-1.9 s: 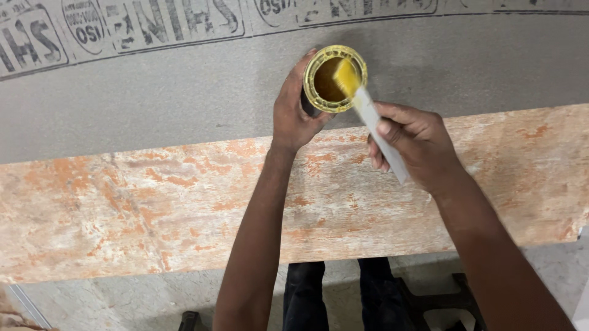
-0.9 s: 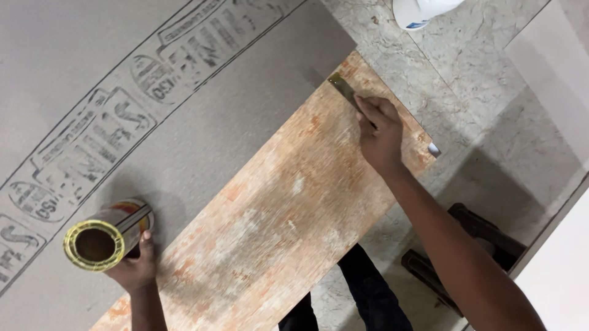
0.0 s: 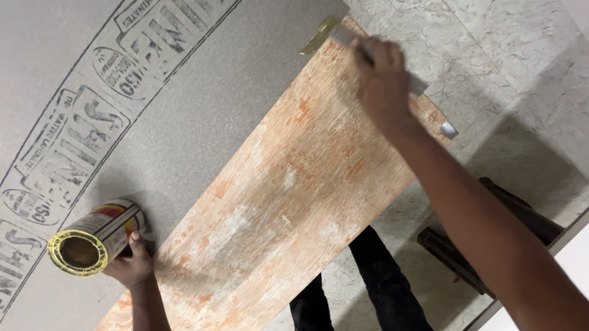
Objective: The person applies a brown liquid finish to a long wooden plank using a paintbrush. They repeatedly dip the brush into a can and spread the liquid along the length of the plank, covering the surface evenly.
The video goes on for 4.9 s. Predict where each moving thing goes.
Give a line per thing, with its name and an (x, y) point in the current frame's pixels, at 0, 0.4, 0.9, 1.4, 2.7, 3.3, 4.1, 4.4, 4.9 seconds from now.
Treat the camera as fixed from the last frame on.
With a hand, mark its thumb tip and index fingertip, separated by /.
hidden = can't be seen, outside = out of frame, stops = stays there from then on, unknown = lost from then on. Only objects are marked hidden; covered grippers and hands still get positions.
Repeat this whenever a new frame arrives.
open tin can of adhesive: (97, 237) (100, 234) (100, 233) (102, 235) (105, 235) (106, 235) (106, 234) (107, 234) (111, 236)
flat white spreader strip: (373, 58) (369, 71) (383, 41) (377, 38) (387, 38) (375, 45) (388, 47) (394, 47) (335, 113)
left hand: (135, 234)/(102, 229) (139, 230)/(107, 223) (138, 232)/(104, 226) (140, 231)/(103, 227) (145, 231)/(116, 225) (145, 232)/(110, 228) (147, 232)/(110, 228) (147, 233)/(116, 227) (149, 233)/(117, 229)
right hand: (359, 66)/(355, 44) (363, 75)/(350, 60) (396, 54)/(381, 33) (383, 51)/(366, 35) (392, 59)/(376, 41) (378, 61)/(364, 44) (405, 45)/(395, 41) (395, 44)/(391, 46) (341, 89)/(330, 88)

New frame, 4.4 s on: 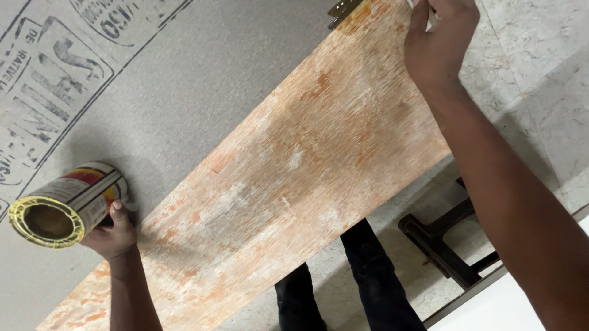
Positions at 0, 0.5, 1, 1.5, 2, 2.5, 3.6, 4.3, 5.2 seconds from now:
open tin can of adhesive: (68, 205) (73, 207) (72, 210) (71, 206) (71, 204) (73, 203) (78, 200) (84, 199) (83, 198)
flat white spreader strip: (421, 9) (347, 82) (338, 76) (370, 89) (412, 24) (400, 10) (437, 10) (429, 15) hidden
right hand: (423, 5)/(419, 7) (359, 53)/(345, 51) (348, 62)/(332, 58) (377, 69)/(365, 61) (404, 24)/(400, 1) (391, 32)/outside (426, 24)/(414, 4) (420, 38)/(398, 12) unknown

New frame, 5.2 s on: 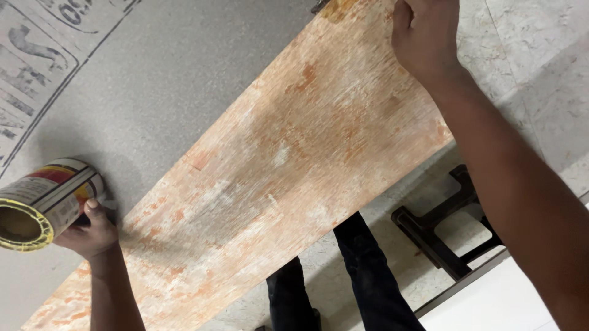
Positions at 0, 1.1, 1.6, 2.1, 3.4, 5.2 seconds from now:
open tin can of adhesive: (44, 205) (34, 195) (30, 197) (21, 192) (24, 170) (14, 168)
left hand: (93, 203)/(48, 194) (92, 198)/(33, 194) (88, 195)/(36, 191) (81, 190)/(27, 185) (80, 170)/(23, 160) (72, 166)/(27, 156)

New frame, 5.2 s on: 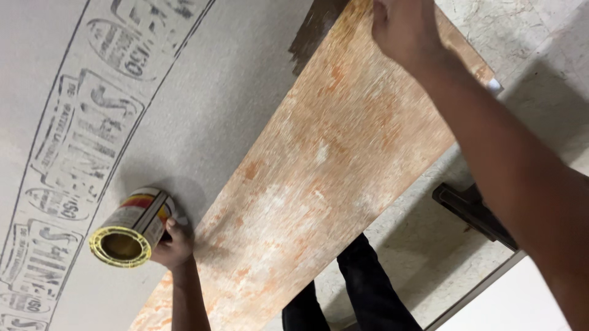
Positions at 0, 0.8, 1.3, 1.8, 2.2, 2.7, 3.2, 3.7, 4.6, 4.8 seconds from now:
open tin can of adhesive: (133, 228) (134, 226) (138, 223) (135, 223) (141, 225) (139, 227) (139, 228) (139, 224) (140, 219) (141, 219)
flat white spreader strip: hidden (337, 99) (334, 99) (375, 70) (343, 119) (337, 116) (322, 140) (359, 51) (320, 81) (313, 96)
left hand: (170, 219)/(139, 217) (178, 212)/(145, 207) (182, 209)/(152, 204) (179, 209)/(147, 205) (183, 210)/(147, 207) (183, 210)/(154, 205) (182, 208)/(157, 203) (183, 206)/(159, 201) stops

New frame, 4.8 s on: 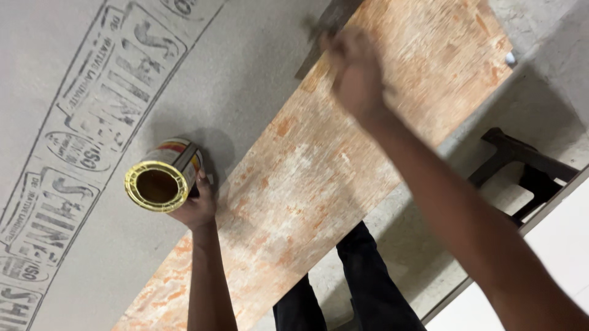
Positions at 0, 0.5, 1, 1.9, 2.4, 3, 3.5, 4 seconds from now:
open tin can of adhesive: (164, 177) (165, 175) (163, 177) (163, 204) stops
flat white spreader strip: (350, 63) (379, 45) (333, 93) hidden hidden (414, 136) (398, 101) (343, 148)
left hand: (203, 173)/(171, 167) (204, 171)/(171, 165) (203, 171)/(176, 165) (213, 214)/(165, 212) (189, 296)/(196, 271) (193, 305)/(195, 276) (191, 299)/(190, 276) (125, 302)/(80, 308)
right hand: (339, 58)/(329, 40) (387, 63)/(370, 34) (334, 99)/(316, 73) unknown

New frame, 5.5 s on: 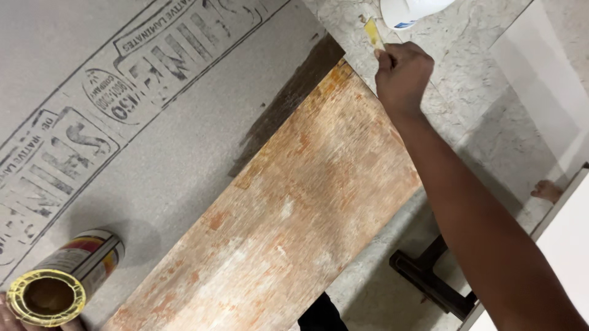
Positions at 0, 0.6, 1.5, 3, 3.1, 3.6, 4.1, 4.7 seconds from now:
flat white spreader strip: (380, 48) (335, 208) outside hidden (84, 311) outside (139, 286) (188, 280)
left hand: (70, 303)/(26, 285) (74, 319)/(27, 303) (87, 313)/(51, 295) (84, 311)/(48, 293) (84, 309)/(49, 290) (78, 310)/(40, 290) (72, 310)/(33, 292) (70, 311)/(32, 292)
right hand: (381, 60)/(375, 57) (325, 194)/(313, 175) outside (88, 310)/(90, 304) outside/(109, 314) outside/(107, 330) (150, 306)/(145, 277) (190, 287)/(179, 262)

